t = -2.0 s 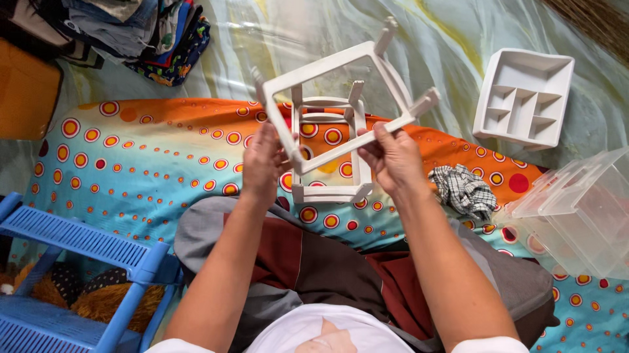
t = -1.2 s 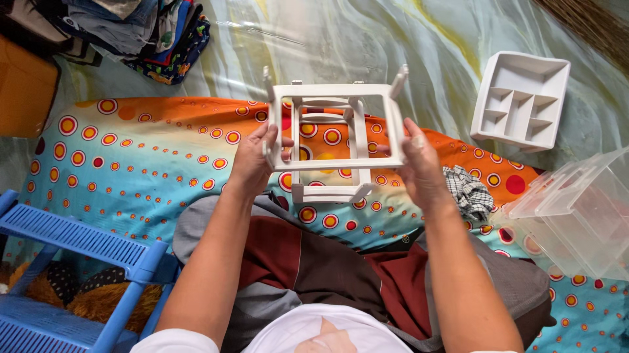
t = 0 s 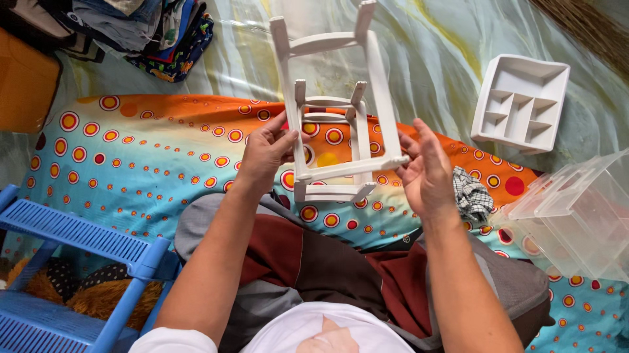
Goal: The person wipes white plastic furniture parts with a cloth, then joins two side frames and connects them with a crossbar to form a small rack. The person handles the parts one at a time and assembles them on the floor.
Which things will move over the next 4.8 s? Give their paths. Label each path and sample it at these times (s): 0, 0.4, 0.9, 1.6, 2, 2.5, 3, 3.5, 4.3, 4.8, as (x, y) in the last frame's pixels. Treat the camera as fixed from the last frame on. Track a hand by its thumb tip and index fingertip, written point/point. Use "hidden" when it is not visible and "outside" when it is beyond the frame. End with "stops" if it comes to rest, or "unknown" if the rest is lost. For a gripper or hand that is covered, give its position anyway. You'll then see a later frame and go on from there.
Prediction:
white plastic single-tier frame with four legs: (337, 104) (340, 121) (338, 125) (336, 128) (339, 127) (338, 125) (368, 110) (387, 150) (404, 151) (402, 148)
white plastic two-tier rack frame: (332, 146) (332, 146) (332, 146) (332, 146) (332, 146) (332, 149) (301, 131) (330, 141) (339, 137) (343, 137)
left hand: (295, 131)/(297, 109) (297, 137)/(303, 126) (297, 142)/(305, 136) (295, 143)/(303, 137) (293, 177)/(291, 149) (303, 184)/(303, 167) (344, 171)/(348, 164) (366, 203)/(380, 177) (348, 198)/(353, 176) (335, 191)/(302, 142)
right hand: (432, 138)/(413, 121) (384, 155)/(381, 143) (382, 156)/(379, 145) (377, 157)/(374, 148) (379, 155)/(376, 147) (392, 150)/(390, 141) (376, 191)/(387, 154) (393, 205)/(390, 192) (398, 209)/(400, 195) (397, 205)/(397, 193)

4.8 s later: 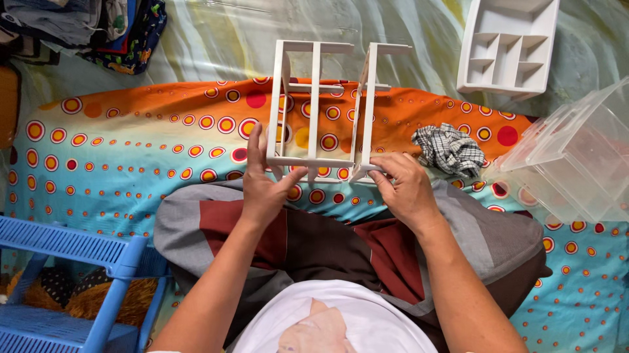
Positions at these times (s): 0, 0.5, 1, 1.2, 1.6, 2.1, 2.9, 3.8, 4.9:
white plastic single-tier frame with four legs: (368, 113) (367, 126) (362, 123) (358, 117) (361, 132) (390, 165) (380, 148) (364, 149) (362, 144)
white plastic two-tier rack frame: (304, 111) (306, 123) (312, 125) (307, 121) (311, 132) (327, 165) (311, 165) (304, 155) (301, 149)
left hand: (304, 171)/(260, 124) (291, 154)/(275, 117) (285, 147)/(290, 131) (286, 159)/(287, 137) (293, 195)/(293, 171) (300, 244)/(301, 209) (318, 157)/(299, 134) (315, 162)/(293, 134) (318, 171)/(295, 140)
right hand: (371, 174)/(369, 162) (379, 167)/(379, 154) (376, 168)/(376, 155) (369, 176)/(367, 165) (366, 200)/(368, 187) (396, 143)/(381, 131) (407, 132)/(374, 151) (385, 136)/(374, 134) (391, 148)/(373, 142)

